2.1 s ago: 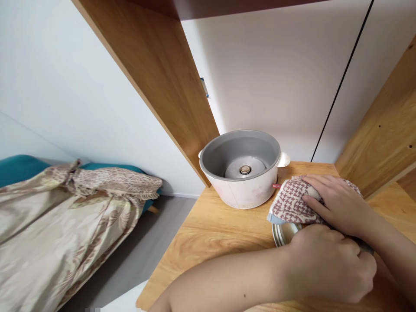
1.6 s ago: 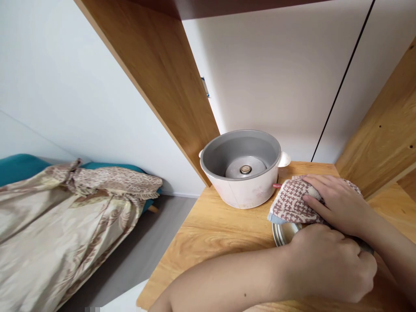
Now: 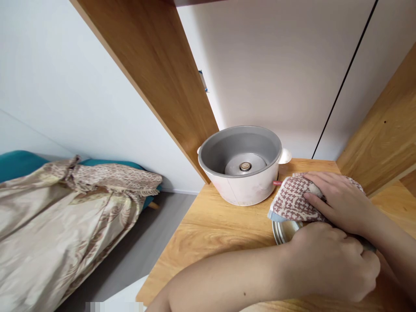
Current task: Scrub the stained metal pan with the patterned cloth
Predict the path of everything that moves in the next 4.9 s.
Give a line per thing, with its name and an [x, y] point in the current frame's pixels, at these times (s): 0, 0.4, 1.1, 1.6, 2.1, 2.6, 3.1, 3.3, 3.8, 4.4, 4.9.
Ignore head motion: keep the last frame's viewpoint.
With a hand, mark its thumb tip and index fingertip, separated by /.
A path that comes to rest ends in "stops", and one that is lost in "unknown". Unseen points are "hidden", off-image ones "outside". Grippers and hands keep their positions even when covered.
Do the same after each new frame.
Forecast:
left hand: [364, 261]/[352, 269] [363, 260]/[353, 269] [365, 260]/[353, 269] [362, 261]/[352, 269] [365, 261]/[352, 265] [363, 261]/[353, 267] [364, 262]/[352, 267] [361, 261]/[351, 267] [363, 262]/[351, 267] [367, 261]/[353, 263] [366, 261]/[351, 258]
right hand: [305, 192]/[301, 177] [306, 192]/[301, 178] [306, 192]/[303, 178] [307, 191]/[302, 178] [308, 188]/[305, 177] [308, 189]/[304, 178] [307, 189]/[304, 177] [307, 190]/[303, 178] [307, 189]/[304, 177] [310, 185]/[309, 178] [306, 191]/[301, 175]

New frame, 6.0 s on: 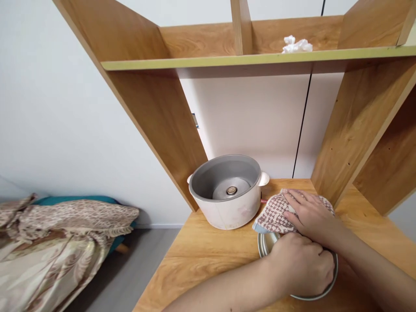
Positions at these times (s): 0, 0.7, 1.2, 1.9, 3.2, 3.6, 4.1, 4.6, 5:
right hand: [287, 211]/[283, 194] [286, 207]/[275, 197] [281, 197]/[282, 202] [284, 200]/[290, 207] [284, 200]/[290, 209] stops

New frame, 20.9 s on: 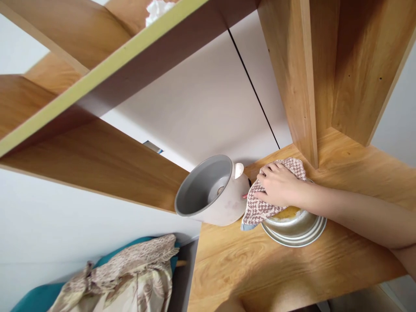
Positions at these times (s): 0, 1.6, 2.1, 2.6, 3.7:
right hand: [252, 193]/[260, 180] [253, 192]/[261, 180] [254, 186]/[267, 173] unknown

